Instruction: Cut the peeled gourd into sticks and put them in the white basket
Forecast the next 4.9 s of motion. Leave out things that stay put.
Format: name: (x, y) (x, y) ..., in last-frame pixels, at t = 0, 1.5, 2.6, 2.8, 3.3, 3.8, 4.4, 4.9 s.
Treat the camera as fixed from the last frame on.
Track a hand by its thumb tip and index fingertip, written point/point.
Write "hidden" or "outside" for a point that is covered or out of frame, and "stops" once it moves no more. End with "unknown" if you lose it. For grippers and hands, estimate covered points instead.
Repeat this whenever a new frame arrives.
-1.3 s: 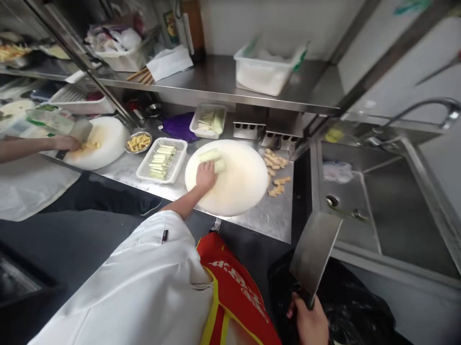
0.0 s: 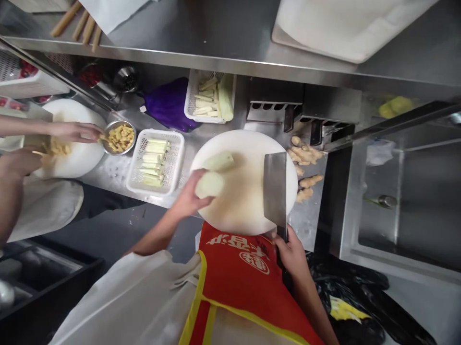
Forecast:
steel cleaver: (276, 194) (239, 200) (275, 234) (243, 218) (231, 207) (233, 213) (235, 222) (236, 221)
peeled gourd chunk: (209, 185) (238, 204) (231, 204) stops
left hand: (209, 192)/(204, 169) (240, 207)/(235, 201) (226, 214)/(229, 206) (228, 212)/(229, 206) (228, 213)/(230, 207) (226, 218)/(229, 210) (225, 217)/(223, 213) (225, 218)/(225, 213)
right hand: (273, 232)/(274, 224) (276, 232)/(269, 232) (316, 280)/(308, 276) (291, 263)/(282, 257) (269, 241)/(260, 238) unknown

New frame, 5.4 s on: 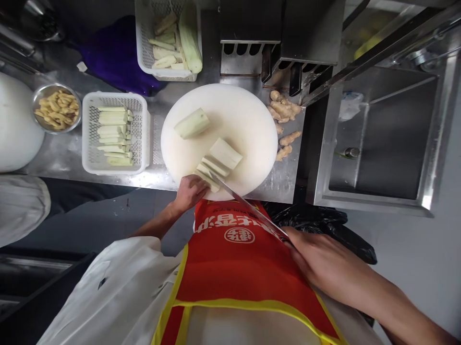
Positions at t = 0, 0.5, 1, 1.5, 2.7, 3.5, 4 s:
steel cleaver: (216, 185) (213, 186) (228, 196) (280, 209) (290, 191) (260, 160) (270, 156)
left hand: (206, 188)/(206, 183) (206, 188)/(205, 184) (206, 188)/(206, 183) (204, 178)/(205, 177) (216, 175)/(216, 162) (217, 164)/(222, 150) (219, 156)/(228, 141)

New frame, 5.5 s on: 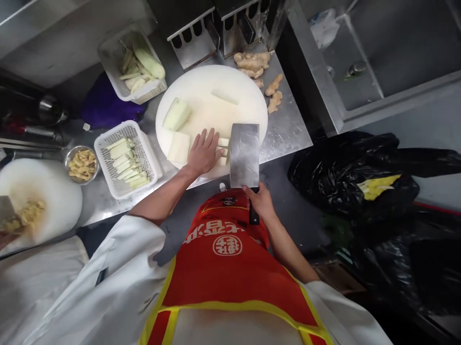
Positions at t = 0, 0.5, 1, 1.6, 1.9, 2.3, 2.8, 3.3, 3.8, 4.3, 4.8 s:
steel cleaver: (245, 159) (243, 158) (240, 166) (235, 166) (231, 157) (230, 161) (221, 164) (217, 163) (208, 156) (226, 127) (272, 134)
left hand: (223, 151)/(219, 134) (225, 153)/(220, 135) (225, 153)/(221, 136) (226, 154)/(222, 136) (214, 146)/(213, 128) (214, 150)/(211, 132) (214, 151)/(211, 132) (214, 151)/(211, 132) (200, 136)/(204, 121) (219, 113)/(222, 102) (221, 110)/(219, 97)
right hand: (244, 185)/(251, 188) (239, 184)/(246, 188) (236, 193)/(244, 197) (231, 193)/(236, 196) (228, 184)/(233, 186) (227, 190)/(233, 192) (220, 190)/(226, 193) (214, 191)/(221, 194) (210, 182)/(215, 182) (230, 166)/(237, 164) (283, 162)/(286, 163)

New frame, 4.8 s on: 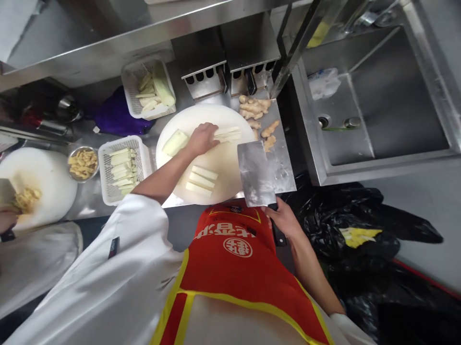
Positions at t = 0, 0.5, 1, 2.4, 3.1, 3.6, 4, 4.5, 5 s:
steel cleaver: (256, 176) (245, 177) (230, 173) (229, 183) (210, 189) (249, 189) (243, 192) (199, 194) (270, 199)
peeled gourd chunk: (202, 180) (203, 180) (200, 158) (190, 151) stops
peeled gourd slab: (171, 173) (171, 173) (171, 173) (208, 186) stops
left hand: (217, 145)/(218, 132) (203, 188)/(201, 172) (206, 165)/(196, 157) (206, 198)/(210, 189) (206, 195)/(209, 189) (206, 198)/(208, 190) (210, 202)/(209, 194) stops
right hand: (260, 206)/(264, 205) (267, 199)/(264, 195) (250, 194)/(249, 191) (266, 194)/(264, 196) (252, 195)/(247, 198) (307, 195)/(299, 201) (283, 201)/(279, 205) (243, 199)/(238, 202) (319, 210)/(313, 216)

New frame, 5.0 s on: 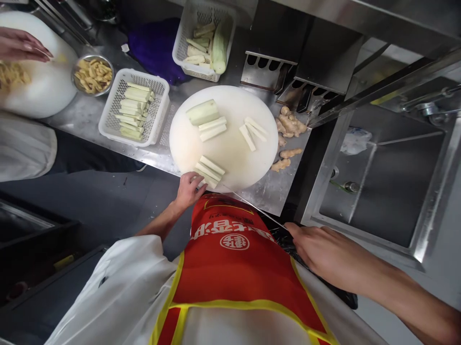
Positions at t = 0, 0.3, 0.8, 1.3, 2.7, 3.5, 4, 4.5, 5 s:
steel cleaver: (263, 213) (231, 189) (209, 175) (269, 205) (278, 184) (256, 198) (229, 200) (226, 199) (227, 189)
peeled gourd slab: (210, 172) (210, 171) (210, 171) (210, 170) (213, 165) (210, 162) (214, 159) stops
left hand: (205, 184)/(204, 178) (204, 184)/(202, 177) (204, 184)/(202, 178) (202, 176)/(199, 174) (211, 166)/(212, 168) (202, 172)/(207, 168) (210, 165)/(213, 162) (213, 163)/(214, 162) (214, 165)/(218, 156)
right hand: (302, 244)/(293, 246) (265, 217)/(261, 218) (248, 198)/(243, 200) (306, 234)/(298, 233) (293, 223)/(294, 226) (259, 235)/(252, 230) (215, 228)/(217, 229) (211, 218)/(214, 222) (212, 207)/(216, 213)

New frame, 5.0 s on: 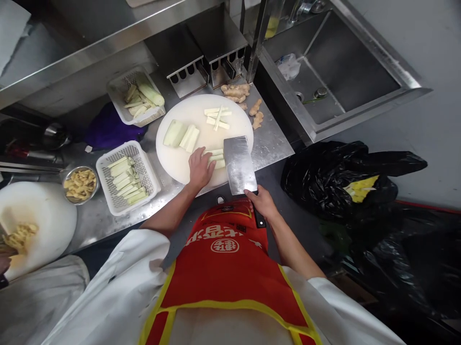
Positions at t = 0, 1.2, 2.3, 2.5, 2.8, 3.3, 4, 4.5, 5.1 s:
steel cleaver: (240, 168) (226, 166) (215, 177) (208, 176) (210, 179) (255, 154) (240, 141) (211, 134) (217, 144)
peeled gourd chunk: (189, 138) (189, 138) (189, 138) (189, 138) (189, 138) (189, 138) (189, 138) (189, 142) (194, 151)
peeled gourd slab: (214, 158) (213, 158) (210, 160) (212, 159) (212, 159) (212, 159) (208, 156) (204, 150) (208, 155)
left hand: (215, 162)/(212, 154) (216, 163)/(210, 148) (213, 171)/(205, 154) (212, 173)/(203, 156) (203, 166)/(202, 155) (217, 119)/(217, 118) (219, 156)/(207, 148) (186, 148)/(176, 150) (193, 158)/(181, 157)
right hand: (243, 190)/(250, 193) (230, 187)/(237, 190) (221, 200)/(227, 202) (219, 200)/(223, 202) (221, 201)/(226, 202) (264, 177)/(272, 180) (266, 151)/(263, 153) (238, 143)/(235, 143) (245, 156)/(240, 155)

